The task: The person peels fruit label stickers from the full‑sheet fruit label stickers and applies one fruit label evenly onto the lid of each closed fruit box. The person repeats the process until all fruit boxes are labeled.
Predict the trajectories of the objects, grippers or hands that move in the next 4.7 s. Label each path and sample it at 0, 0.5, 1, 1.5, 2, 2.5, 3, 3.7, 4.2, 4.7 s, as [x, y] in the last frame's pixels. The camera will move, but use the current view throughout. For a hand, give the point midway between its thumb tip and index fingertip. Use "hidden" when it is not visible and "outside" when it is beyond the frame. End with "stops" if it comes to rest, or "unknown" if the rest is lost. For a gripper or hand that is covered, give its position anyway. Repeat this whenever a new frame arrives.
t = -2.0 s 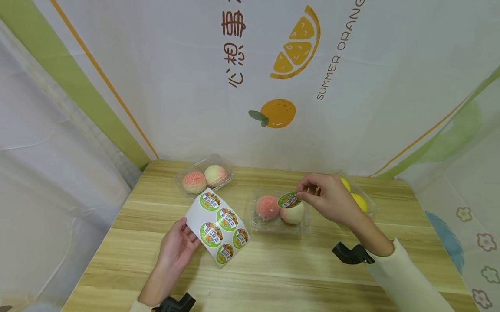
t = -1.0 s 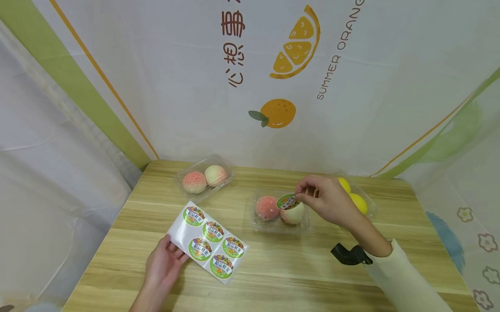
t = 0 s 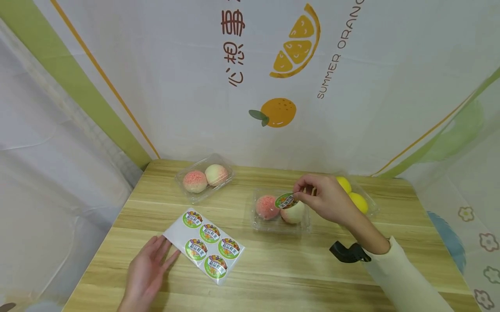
sheet of fruit label stickers: [204, 245] [195, 230] stops
round fruit label sticker: [286, 201] [285, 202] [283, 204] [282, 204] [282, 205] [281, 204] [280, 198] [281, 187] stops
left hand: [150, 238] [170, 216] [248, 196] [278, 197] [280, 198] [279, 197] [277, 193] [275, 183] [274, 181] [271, 181]
right hand: [292, 197] [291, 197] [287, 197] [284, 197] [285, 197] [283, 195] [285, 190] [277, 201] [279, 199] [285, 195]

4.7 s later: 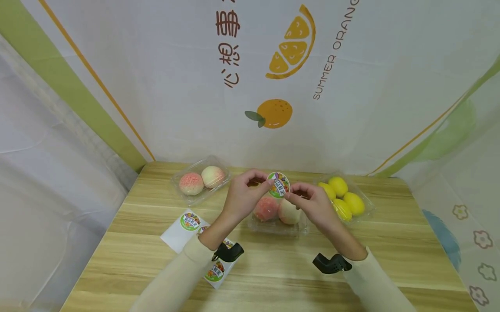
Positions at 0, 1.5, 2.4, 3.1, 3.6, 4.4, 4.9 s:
round fruit label sticker: [278, 185] [281, 195] [280, 200] [280, 205] stops
left hand: [268, 182] [268, 196] [267, 201] [266, 206] stops

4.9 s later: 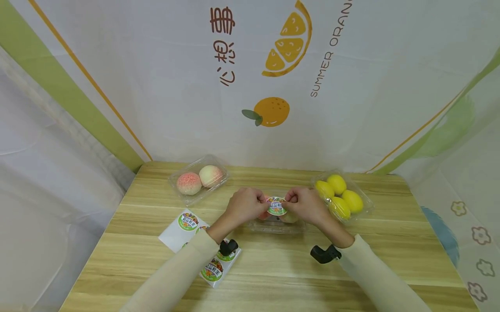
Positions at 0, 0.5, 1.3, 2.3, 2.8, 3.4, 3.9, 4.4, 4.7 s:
left hand: [262, 208] [261, 207] [260, 208] [261, 206] [261, 203] [268, 215] [268, 221] [260, 218] [253, 215]
right hand: [281, 205] [281, 204] [280, 205] [281, 204] [285, 202] [276, 216] [276, 220] [285, 218] [294, 212]

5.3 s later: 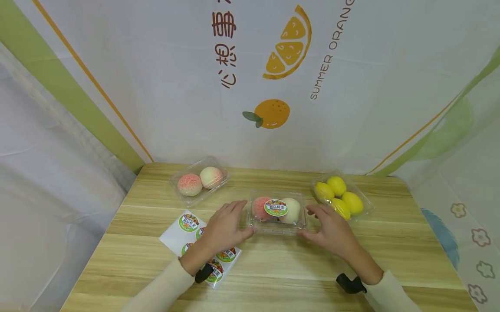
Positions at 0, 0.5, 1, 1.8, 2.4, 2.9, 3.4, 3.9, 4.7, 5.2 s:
round fruit label sticker: [276, 207] [276, 208] [275, 205] [274, 195] [272, 187] [272, 182] [272, 179] stops
clear plastic box of two peaches: [277, 213] [276, 213] [276, 211] [274, 201] [273, 193] [272, 188] [273, 184] stops
left hand: [247, 216] [249, 219] [249, 218] [248, 208] [248, 200] [248, 195] [248, 191] stops
right hand: [299, 221] [298, 224] [297, 222] [295, 214] [293, 206] [292, 201] [291, 197] stops

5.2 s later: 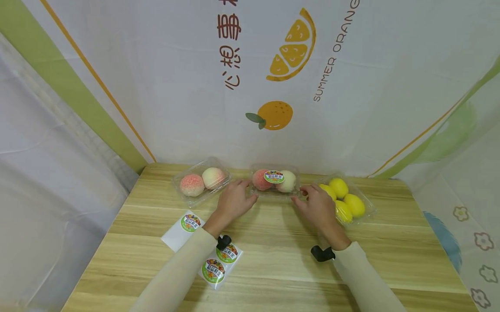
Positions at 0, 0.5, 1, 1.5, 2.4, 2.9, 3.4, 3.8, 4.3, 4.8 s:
left hand: [250, 188] [250, 190] [247, 192] [239, 196] [180, 191] [176, 195] [176, 195] [177, 192] stops
right hand: [293, 195] [293, 195] [291, 194] [267, 192] [236, 179] [229, 175] [225, 176] [224, 178] [225, 188] [229, 201]

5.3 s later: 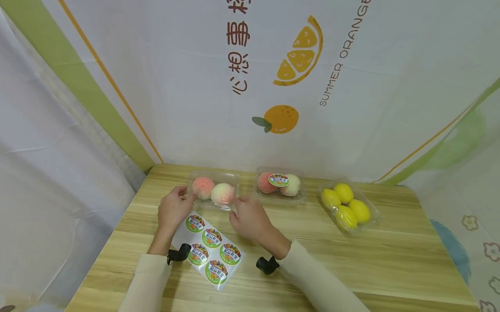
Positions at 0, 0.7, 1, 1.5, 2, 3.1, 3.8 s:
clear plastic box of two peaches: [213, 192] [216, 196] [220, 198] [220, 200] [221, 205] [237, 216] [255, 224]
left hand: [186, 191] [189, 192] [193, 194] [194, 196] [195, 200] [211, 209] [227, 217]
right hand: [228, 210] [229, 217] [238, 211] [238, 216] [239, 225] [256, 239] [277, 244]

